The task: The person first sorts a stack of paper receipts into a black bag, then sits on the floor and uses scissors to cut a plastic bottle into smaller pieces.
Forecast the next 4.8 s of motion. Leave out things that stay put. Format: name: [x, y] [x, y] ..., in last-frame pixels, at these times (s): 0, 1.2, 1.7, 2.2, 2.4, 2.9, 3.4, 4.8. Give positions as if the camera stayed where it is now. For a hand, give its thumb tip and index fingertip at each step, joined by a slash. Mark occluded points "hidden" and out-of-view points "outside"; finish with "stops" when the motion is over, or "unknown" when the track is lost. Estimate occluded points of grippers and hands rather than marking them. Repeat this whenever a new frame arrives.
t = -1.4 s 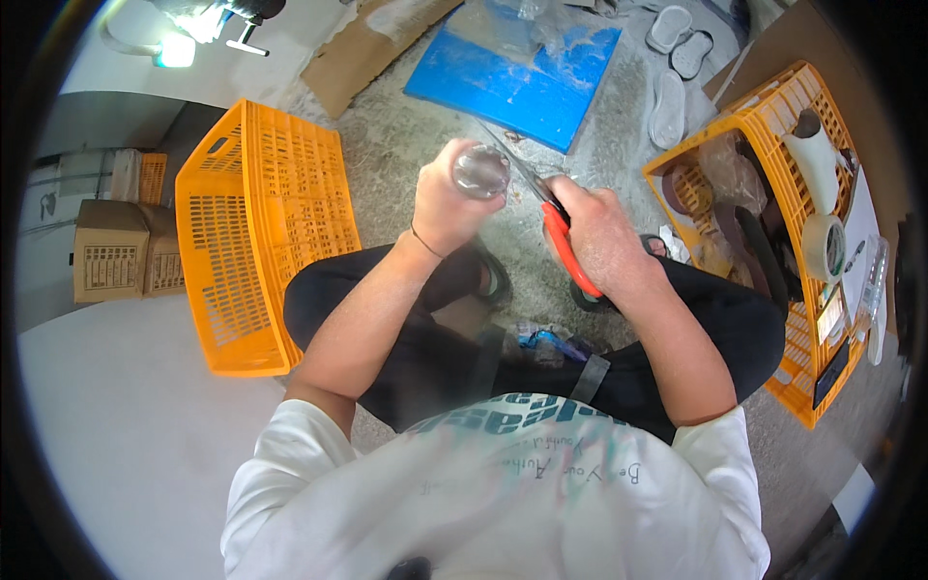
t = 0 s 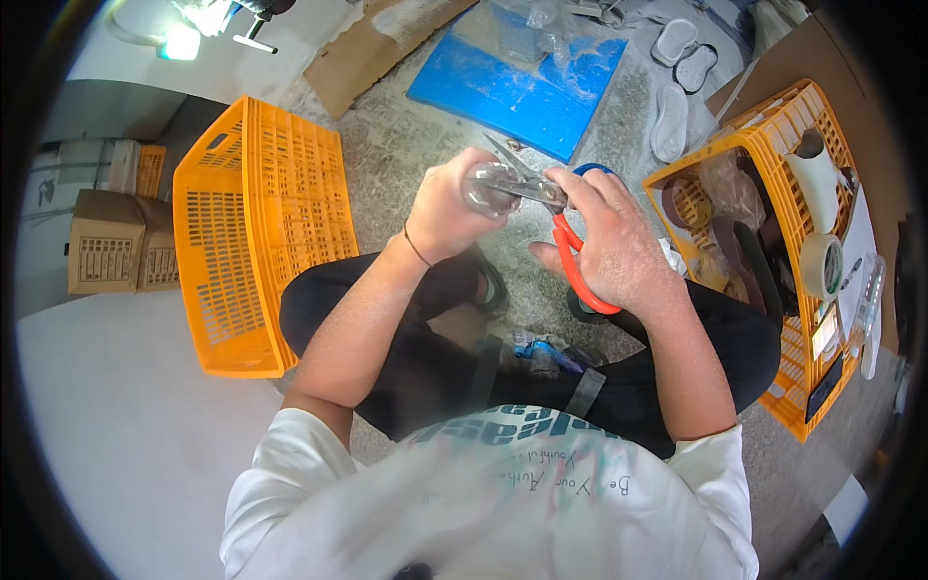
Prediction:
scissors with red and blue handles: [557, 200] [556, 208] [562, 208] [571, 203] [550, 203] [547, 205] [542, 211] [538, 209]
small metallic cylindrical piece: [492, 190] [495, 170] [501, 165] [473, 156] [465, 161] [455, 154] stops
left hand: [504, 210]/[499, 172] [516, 213]/[504, 151] [514, 201]/[503, 137] [442, 144]/[488, 134] [432, 137]/[473, 137] [418, 130]/[463, 128] [428, 134]/[467, 137] [420, 138]/[460, 133]
right hand: [543, 250]/[558, 173] [538, 240]/[540, 207] [543, 240]/[546, 208] [551, 235]/[571, 186] [546, 239]/[562, 190] [561, 244]/[564, 188] [557, 258]/[558, 201] [537, 252]/[550, 202]

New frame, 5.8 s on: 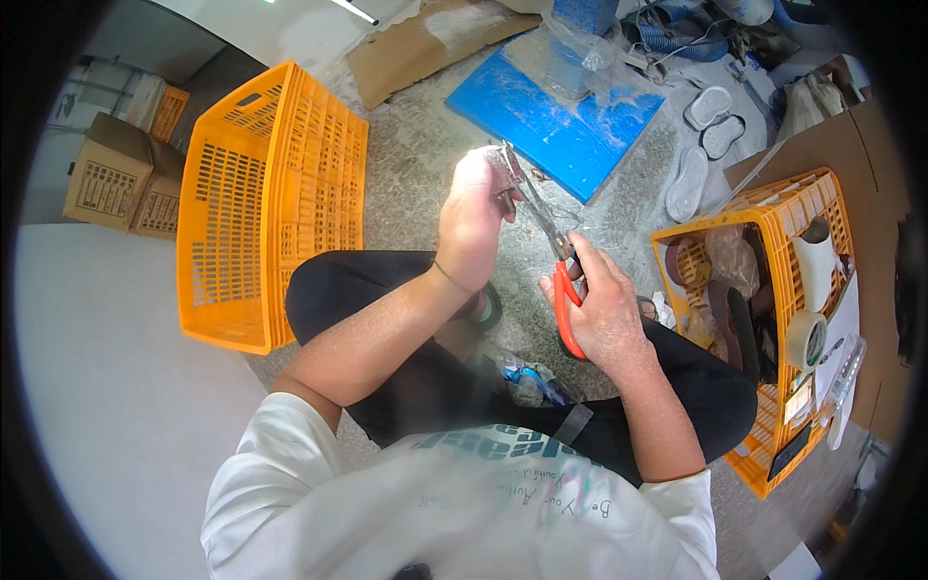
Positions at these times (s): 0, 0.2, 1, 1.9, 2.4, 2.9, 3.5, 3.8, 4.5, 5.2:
left hand: [469, 158]/[509, 157] [467, 157]/[511, 153] [479, 173]/[505, 160] [485, 174]/[515, 160] [484, 173]/[513, 164] [480, 172]/[509, 157] [471, 164]/[509, 159] stops
right hand: [548, 284]/[575, 234] [543, 284]/[571, 232] [549, 273]/[569, 245] [519, 293]/[579, 221] [528, 284]/[570, 232] [531, 282]/[570, 237] [535, 280]/[571, 234] [541, 273]/[570, 249] [523, 285]/[568, 227] [534, 272]/[565, 255]

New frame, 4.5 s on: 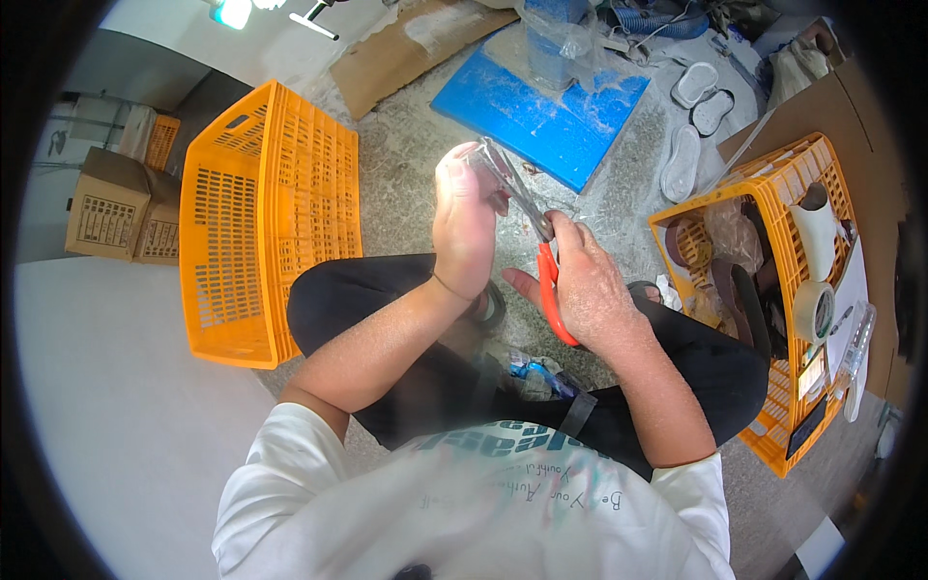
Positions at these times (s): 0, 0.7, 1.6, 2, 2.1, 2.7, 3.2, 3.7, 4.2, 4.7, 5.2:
small metallic cylindrical piece: [486, 171] [486, 173] [485, 173] [480, 165] [480, 166] [483, 169] [472, 161] stops
left hand: [451, 163]/[486, 151] [457, 162]/[484, 150] [457, 162]/[483, 146] [446, 158]/[482, 143] [445, 157]/[481, 145] [450, 161]/[477, 141] [438, 155]/[469, 137] [437, 162]/[472, 139] [441, 156]/[468, 134] [437, 155]/[458, 135] [442, 157]/[470, 136]
right hand: [514, 279]/[555, 217] [525, 265]/[556, 246] [543, 256]/[559, 239] [522, 263]/[556, 219] [523, 265]/[555, 220] [540, 258]/[558, 247] [537, 257]/[557, 219] [539, 260]/[561, 238] [535, 267]/[553, 246] [536, 262]/[558, 236] [536, 275]/[555, 257]

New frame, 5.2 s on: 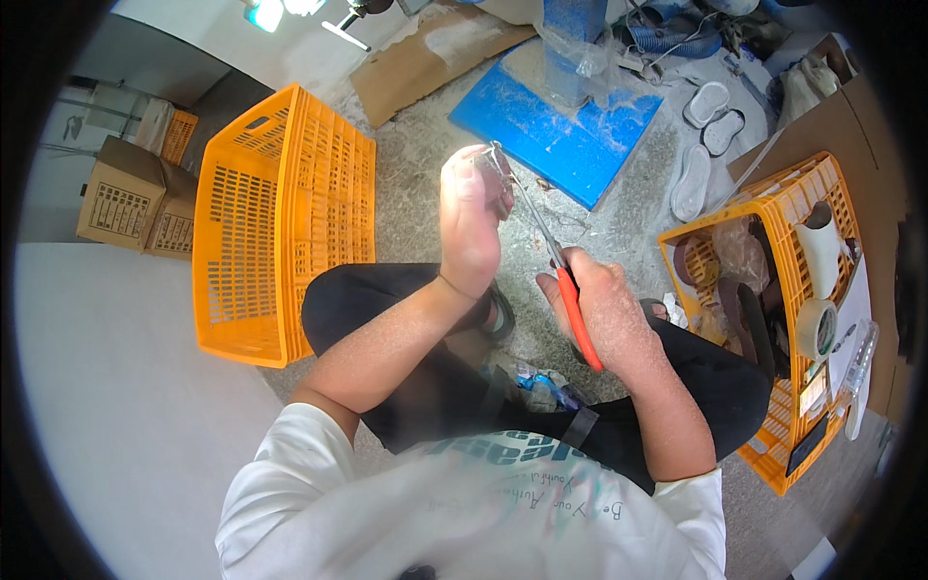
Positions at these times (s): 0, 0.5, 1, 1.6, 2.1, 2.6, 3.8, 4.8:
right hand: [548, 287]/[566, 270] [557, 279]/[577, 259] [551, 287]/[572, 273] [537, 275]/[565, 237] [538, 272]/[564, 246] [538, 274]/[565, 240] [551, 260]/[569, 245] [548, 259]/[566, 244]

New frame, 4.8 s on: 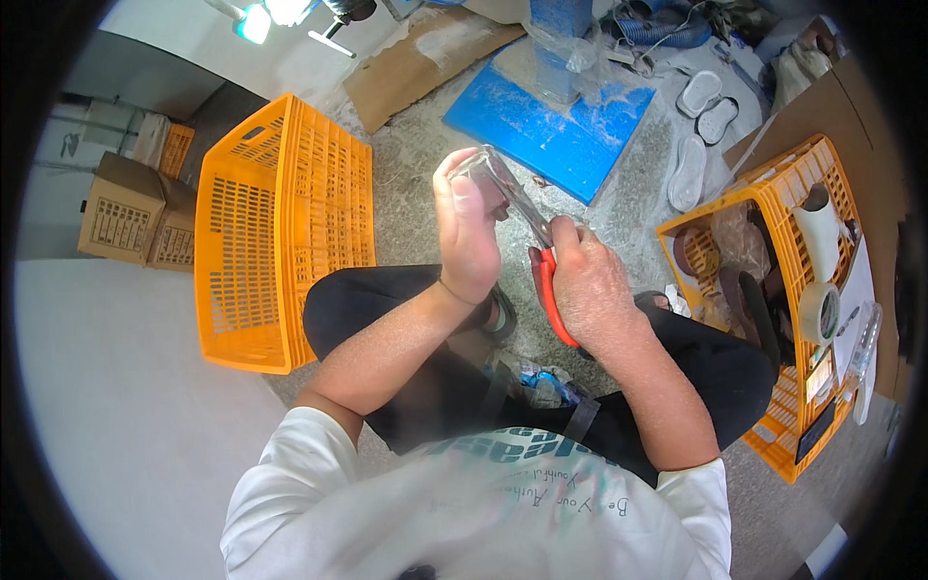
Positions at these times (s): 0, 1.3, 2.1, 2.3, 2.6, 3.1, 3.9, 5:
scissors with red and blue handles: [545, 238] [546, 230] [547, 236] [547, 235] [551, 236] [597, 229] [588, 230] [570, 213]
small metallic cylindrical piece: [481, 181] [482, 173] [487, 179] [486, 178] [482, 166] [507, 208] [510, 213] [482, 173]
left hand: [450, 178]/[477, 148] [446, 171]/[476, 142] [449, 177]/[481, 145] [450, 177]/[481, 144] [442, 156]/[473, 131] [465, 179]/[524, 166] [473, 183]/[529, 194] [443, 166]/[487, 152]
right hand: [543, 255]/[561, 238] [537, 255]/[561, 227] [545, 254]/[564, 239] [543, 253]/[563, 240] [528, 286]/[531, 239] [656, 249]/[540, 233] [633, 297]/[573, 267] [546, 280]/[573, 192]

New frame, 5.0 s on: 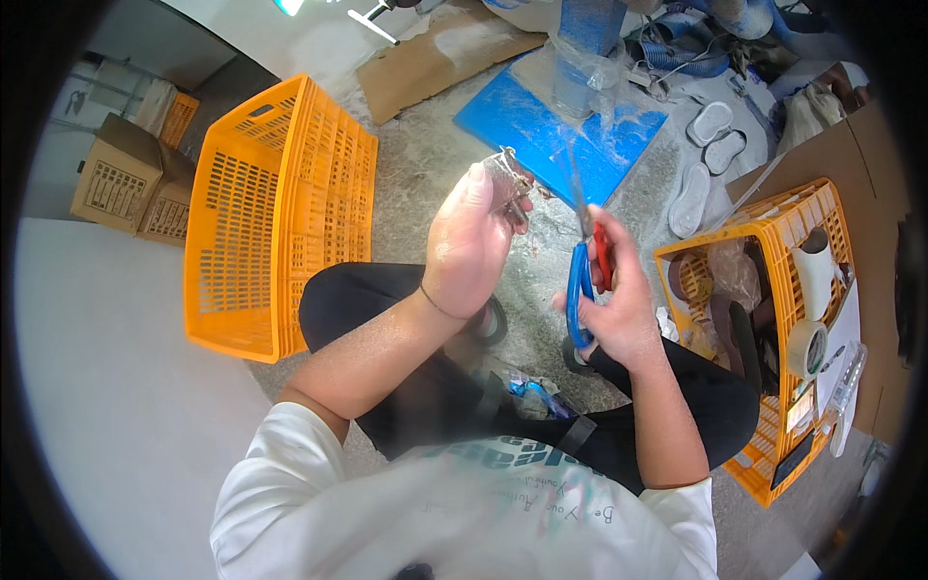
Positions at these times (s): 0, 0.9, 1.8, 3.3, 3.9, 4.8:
scissors with red and blue handles: [586, 232] [575, 255] [573, 250] [569, 248] [577, 271] [562, 260]
small metallic cylindrical piece: [506, 183] [524, 213] [521, 200] [519, 200] [559, 253] [503, 212]
left hand: [469, 171]/[513, 163] [490, 197]/[520, 178] [488, 189]/[521, 175] [482, 190]/[517, 177] [544, 243]/[552, 205] [462, 199]/[511, 191]
right hand: [556, 296]/[590, 211] [555, 284]/[577, 228] [542, 283]/[577, 226] [531, 289]/[574, 223] [564, 278]/[574, 247] [530, 304]/[570, 235]

